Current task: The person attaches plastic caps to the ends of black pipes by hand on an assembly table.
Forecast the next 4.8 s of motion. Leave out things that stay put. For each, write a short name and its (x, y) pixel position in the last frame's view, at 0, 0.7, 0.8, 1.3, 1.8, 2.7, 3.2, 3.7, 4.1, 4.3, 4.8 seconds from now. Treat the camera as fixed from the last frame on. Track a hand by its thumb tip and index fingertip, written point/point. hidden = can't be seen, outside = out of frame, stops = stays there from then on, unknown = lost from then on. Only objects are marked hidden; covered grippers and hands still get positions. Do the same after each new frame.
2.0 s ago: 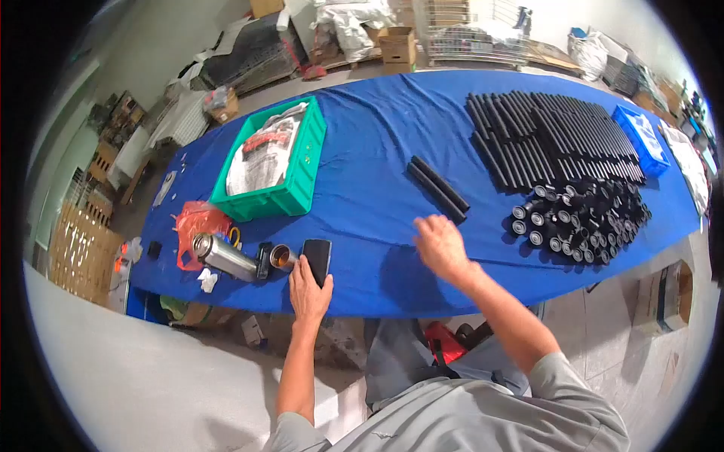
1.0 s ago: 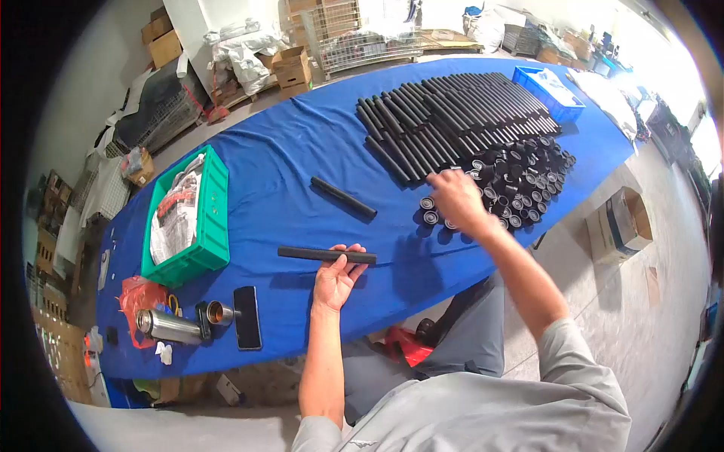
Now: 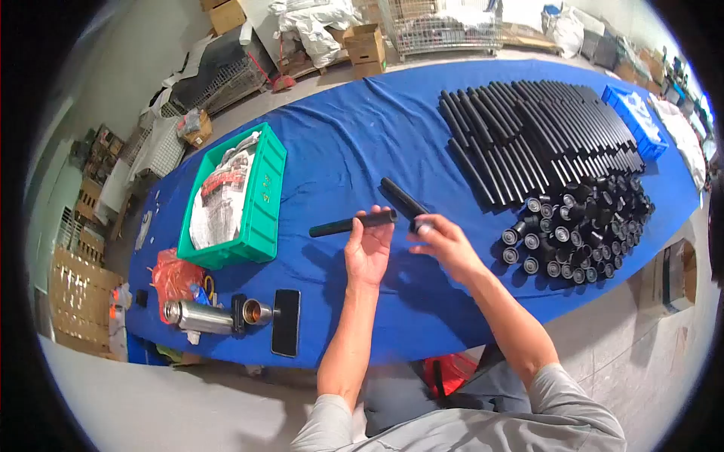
black pipe: (354, 223) (373, 211) (374, 211) (377, 212) (383, 217) (402, 235) (399, 229) (393, 214) (392, 220) (392, 227) (392, 225)
black plastic cap: (421, 226) (450, 195) (452, 197) (433, 211) (441, 213) stops
left hand: (353, 221)/(361, 214) (378, 212)/(383, 204) (378, 213)/(384, 205) (381, 216)/(387, 206) (365, 214)/(397, 211) (396, 236)/(392, 226) (392, 230)/(390, 207) (391, 233)/(381, 219) (392, 232)/(386, 221) stops
right hand: (423, 228)/(415, 219) (454, 195)/(450, 192) (452, 196)/(449, 192) (432, 220)/(429, 198) (416, 237)/(417, 203) (409, 242)/(405, 226) (448, 376)/(447, 368) (459, 350)/(459, 344) (459, 337)/(460, 332) (457, 337)/(457, 330) (462, 385)/(459, 381)

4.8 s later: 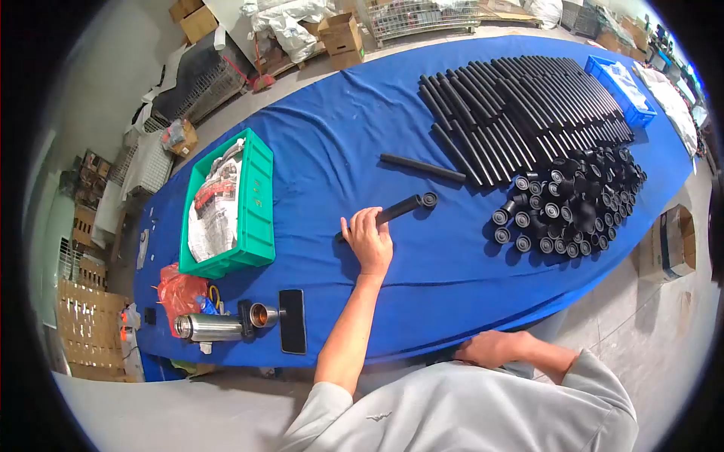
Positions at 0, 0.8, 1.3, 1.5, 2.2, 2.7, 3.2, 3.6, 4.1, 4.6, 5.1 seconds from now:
black pipe: (382, 217) (394, 235) (384, 289) (385, 294) (407, 275) (381, 270) (370, 261) (364, 256) (359, 257) (361, 256) (365, 256)
black plastic cap: (430, 200) (438, 197) (433, 203) (433, 203) (433, 203) (433, 203) (445, 204) (419, 246) (419, 249) (421, 246) (423, 242)
left hand: (384, 220)/(380, 210) (399, 237)/(388, 219) (397, 291)/(390, 284) (399, 298)/(391, 287) (378, 286)/(397, 275) (361, 272)/(377, 263) (383, 261)/(372, 249) (377, 254)/(358, 243) (383, 251)/(362, 243) (385, 247)/(366, 245) (388, 248)/(375, 242)
right hand: (467, 365)/(464, 361) (428, 212)/(424, 189) (418, 246)/(412, 229) (420, 258)/(407, 254) (431, 271)/(404, 260) (431, 257)/(414, 236) (442, 217)/(434, 200) (422, 251)/(407, 240) stops

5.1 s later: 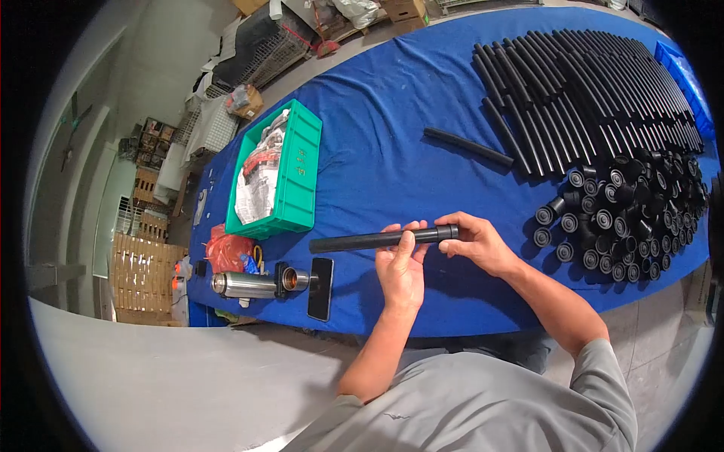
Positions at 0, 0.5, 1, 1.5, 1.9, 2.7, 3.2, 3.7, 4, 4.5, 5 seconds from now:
black pipe: (382, 240) (398, 249) (399, 251) (409, 249) (408, 253) (417, 219) (414, 216) stops
black plastic cap: (448, 233) (459, 231) (459, 234) (464, 218) (461, 226) (465, 232) (461, 233) (460, 230) (460, 228) (468, 225) (465, 233)
left hand: (407, 234)/(397, 226) (353, 260)/(361, 243) (342, 267)/(348, 257) (354, 277)/(355, 261) (354, 282)/(355, 266) (401, 217)/(405, 205) (408, 217)/(411, 206) (410, 217)/(414, 208) (413, 216)/(416, 206) (413, 214)/(416, 204) (405, 245)/(403, 231)
right hand: (440, 245)/(435, 226) (445, 244)/(442, 230) (446, 247)/(441, 236) (450, 232)/(447, 214) (446, 240)/(446, 225) (447, 236)/(447, 235) (448, 238)/(454, 229) (449, 238)/(451, 218) (449, 239)/(450, 216) (450, 239)/(452, 226) (445, 238)/(446, 223)

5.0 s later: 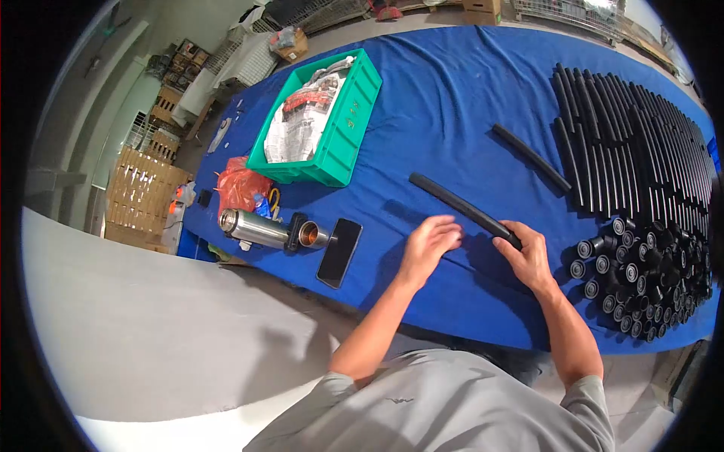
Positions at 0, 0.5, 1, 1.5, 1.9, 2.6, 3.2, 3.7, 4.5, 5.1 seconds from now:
black pipe: (466, 209) (480, 211) (505, 214) (491, 217) (485, 220) (473, 219) (480, 216) (481, 216) (484, 214) (486, 214)
black plastic cap: (516, 242) (525, 241) (547, 242) (542, 245) (540, 240) (524, 239) (534, 238) (538, 234) (542, 235) (545, 232)
left hand: (453, 234)/(452, 220) (354, 260)/(333, 256) (349, 261)/(334, 263) (454, 205)/(461, 199) (447, 210)/(456, 201) (451, 214)/(455, 204) stops

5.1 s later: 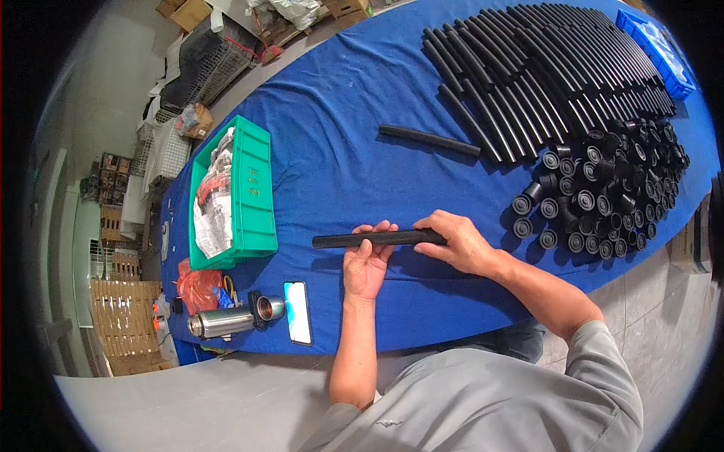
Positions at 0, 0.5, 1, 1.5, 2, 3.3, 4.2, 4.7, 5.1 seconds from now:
black pipe: (379, 238) (379, 241) (398, 249) (277, 141) (272, 141) (274, 153) stops
black pipe: (430, 139) (430, 139) (430, 139) (430, 139) (430, 139) (369, 204) stops
black plastic cap: (437, 236) (438, 232) (443, 220) (277, 119) stops
left hand: (367, 241)/(368, 227) (369, 249)/(367, 232) (386, 273)/(380, 251) (281, 155)/(272, 157) (277, 156)/(271, 155) (378, 200)/(375, 195) stops
right hand: (417, 244)/(418, 223) (419, 240)/(416, 233) (427, 231)/(425, 211) (419, 242)/(414, 211) (418, 243)/(413, 222) (476, 211)/(481, 211) (532, 198)/(522, 189) (527, 208)/(509, 193) (531, 211)/(514, 194)

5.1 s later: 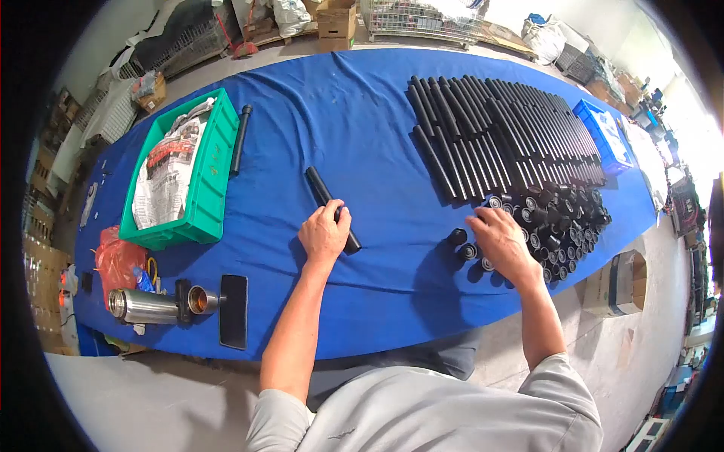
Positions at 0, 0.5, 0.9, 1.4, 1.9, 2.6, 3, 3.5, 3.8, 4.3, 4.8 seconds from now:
black pipe: (333, 209) (321, 205) (316, 205) (355, 276) (369, 282) (373, 307) (363, 291) (358, 278) (375, 278) (359, 290) (341, 286)
left hand: (345, 208)/(340, 204) (325, 200)/(322, 197) (317, 200)/(316, 196) (336, 272)/(330, 266) (357, 294)/(347, 267) (360, 315)/(359, 307) (358, 301)/(362, 292) (317, 274)/(337, 278) (331, 303)/(349, 288) (316, 305)/(337, 289) (320, 288)/(335, 275)
right hand: (482, 235)/(472, 219) (385, 223)/(392, 205) (354, 256)/(352, 238) (380, 297)/(348, 265) (371, 293)/(367, 281) (387, 319)/(367, 306) (381, 314)/(357, 272) (383, 286)/(361, 269) (384, 295)/(370, 276) (384, 297)/(362, 272) (383, 291)/(371, 257)

